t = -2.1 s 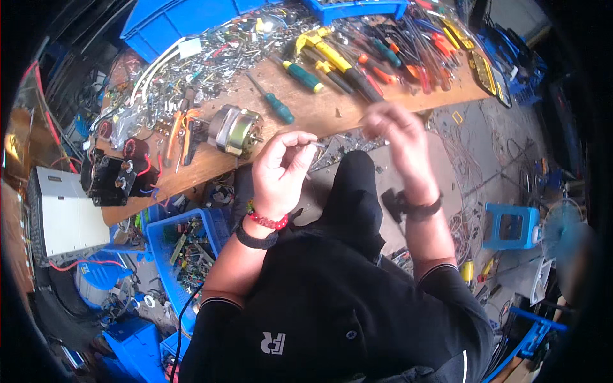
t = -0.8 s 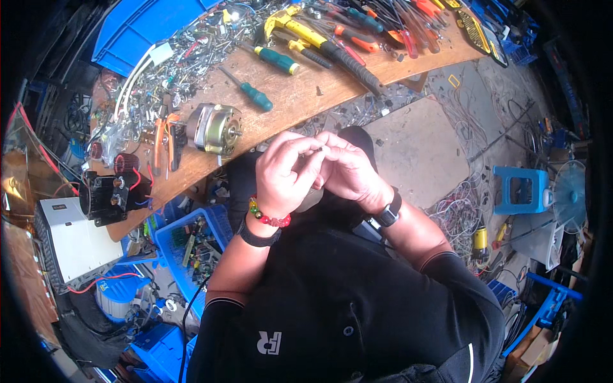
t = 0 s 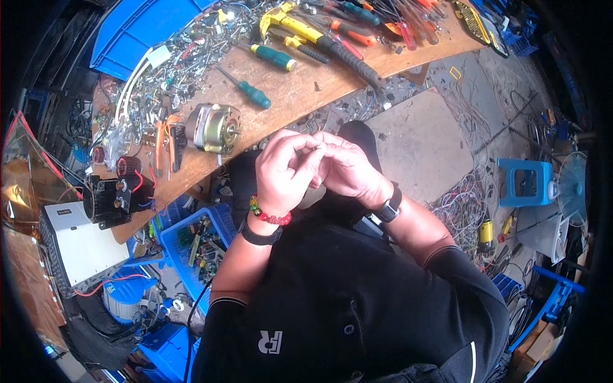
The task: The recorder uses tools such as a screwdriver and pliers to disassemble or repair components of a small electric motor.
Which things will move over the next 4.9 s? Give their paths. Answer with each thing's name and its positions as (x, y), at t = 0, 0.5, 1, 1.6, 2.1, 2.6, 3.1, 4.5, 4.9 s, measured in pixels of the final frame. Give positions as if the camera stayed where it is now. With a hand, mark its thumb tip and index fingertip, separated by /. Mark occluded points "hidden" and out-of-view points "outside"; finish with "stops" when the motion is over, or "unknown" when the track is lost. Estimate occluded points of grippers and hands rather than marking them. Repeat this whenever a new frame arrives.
thin metal screwdriver bit: hidden (285, 152) (299, 145) hidden hidden hidden hidden hidden hidden
small silver metal bit: (318, 146) (273, 125) (280, 135) (288, 145) (285, 150) (278, 153) (275, 155) hidden hidden
left hand: (317, 150)/(312, 144) (263, 124)/(271, 123) (286, 135)/(282, 128) (285, 153)/(283, 142) (284, 155)/(280, 145) (283, 159)/(271, 146) (280, 160)/(269, 153) (297, 163)/(294, 154) (302, 156)/(300, 147)
right hand: (324, 140)/(313, 149) (295, 162)/(296, 163) (297, 160)/(304, 163) (343, 151)/(346, 151) (349, 151)/(350, 150) (348, 152)/(349, 152) (346, 153)/(346, 153) (392, 127)/(389, 118) (451, 110)/(451, 103)

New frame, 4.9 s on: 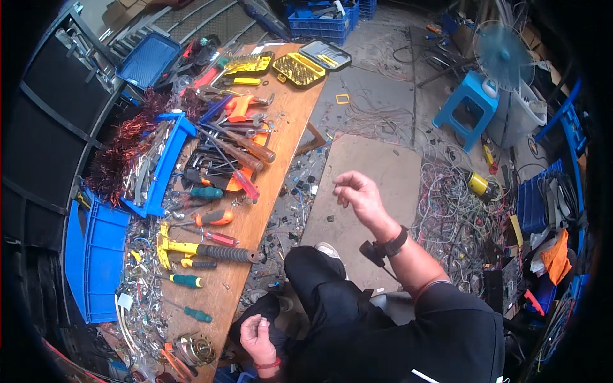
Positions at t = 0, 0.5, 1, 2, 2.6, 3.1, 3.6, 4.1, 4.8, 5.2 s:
left hand: (263, 321)/(257, 316) (263, 317)/(257, 313) (263, 315)/(258, 310) (266, 313)/(261, 309) (266, 313)/(262, 309) (267, 313)/(263, 310) (267, 313)/(263, 310) (271, 310)/(266, 307) (292, 288)/(277, 274) (298, 283)/(281, 262)
right hand: (339, 190)/(335, 183) (337, 83)/(336, 85) (329, 71)/(330, 74) (316, 70)/(317, 68) (303, 80)/(306, 77) (303, 79)/(304, 77) (303, 77)/(305, 74) (302, 75)/(303, 77) (304, 279)/(291, 277) (308, 287)/(295, 283)

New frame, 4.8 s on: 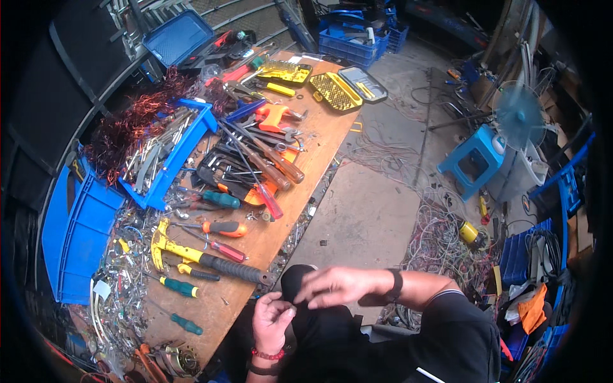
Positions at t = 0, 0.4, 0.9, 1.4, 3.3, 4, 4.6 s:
left hand: (291, 311)/(277, 295) (303, 308)/(287, 284) (300, 313)/(287, 294) (238, 358)/(229, 347) outside/(199, 380) (195, 370)/(159, 367) (208, 355)/(161, 359)
right hand: (313, 307)/(300, 303) (314, 314)/(300, 308) (311, 306)/(308, 304) (358, 116)/(358, 113) (387, 273)/(385, 274) (365, 273)/(365, 273) (368, 283)/(368, 284)

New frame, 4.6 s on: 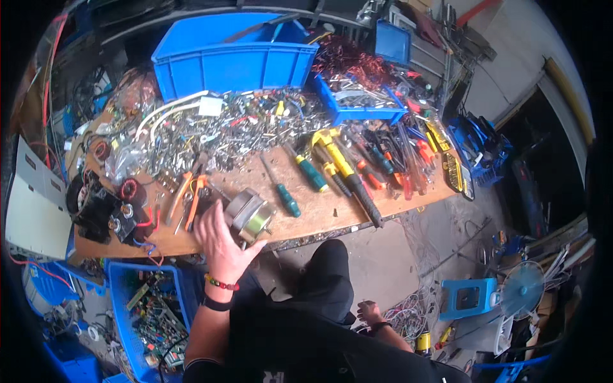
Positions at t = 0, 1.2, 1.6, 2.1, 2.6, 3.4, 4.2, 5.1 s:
small metal electric motor: (249, 214) (274, 196) stops
left hand: (260, 240)/(220, 202) (271, 210)/(254, 169) (267, 215)/(239, 178) (271, 236)/(242, 201) (356, 328)/(368, 308) (342, 322)/(352, 305) (344, 323)/(357, 309) (344, 324)/(357, 308)
right hand: (359, 302)/(357, 304) (342, 306)/(339, 309) (352, 295)/(351, 295) (353, 260)/(347, 256) (364, 250)/(333, 258) (340, 251)/(321, 262) (349, 252)/(322, 264) (354, 253)/(324, 266)

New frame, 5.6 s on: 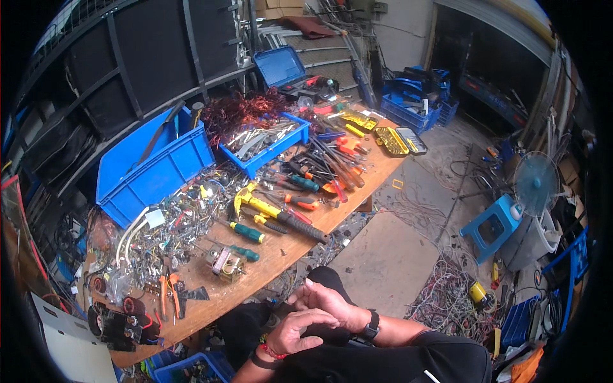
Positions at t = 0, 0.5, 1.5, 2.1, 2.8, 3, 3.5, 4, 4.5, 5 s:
small metal electric motor: (225, 263) (225, 263) (225, 263) (225, 263) (225, 261) (223, 263) (218, 264) (216, 269) (208, 283) (223, 289)
left hand: (323, 341)/(334, 321) (320, 341)/(330, 320) (311, 345)/(325, 322) (306, 343)/(323, 319) (235, 271)/(203, 252) (242, 271)/(207, 248) (231, 269)/(205, 245) (229, 282)/(199, 251) (217, 307)/(186, 277) (221, 307)/(203, 283)
right hand: (308, 279)/(291, 302) (307, 278)/(290, 299) (310, 280)/(288, 301) (314, 275)/(292, 296) (331, 274)/(318, 287) (331, 277)/(320, 289) (329, 280)/(322, 289) (330, 281)/(324, 289) (322, 283)/(316, 290) (305, 290)/(302, 296)

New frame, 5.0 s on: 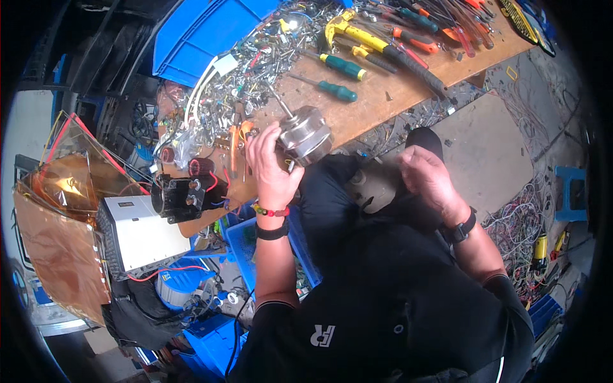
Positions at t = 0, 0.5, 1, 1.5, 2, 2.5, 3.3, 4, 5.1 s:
small metal electric motor: (305, 136) (308, 139) (309, 136) (307, 129) (306, 135) (305, 138) (286, 124) (303, 130) (313, 149)
left hand: (299, 159)/(278, 129) (304, 161)/(284, 140) (303, 158)/(283, 135) (303, 155)/(276, 121) (320, 146)/(278, 124) (319, 149)/(281, 126) (273, 120)/(270, 123) (305, 132)/(280, 117) (337, 164)/(288, 135)
right hand: (407, 153)/(401, 160) (375, 163)/(374, 169) (326, 168)/(335, 125) (318, 160)/(332, 120) (324, 163)/(333, 129) (343, 164)/(347, 134) (355, 167)/(358, 143) (356, 168)/(358, 144) (357, 173)/(359, 151)

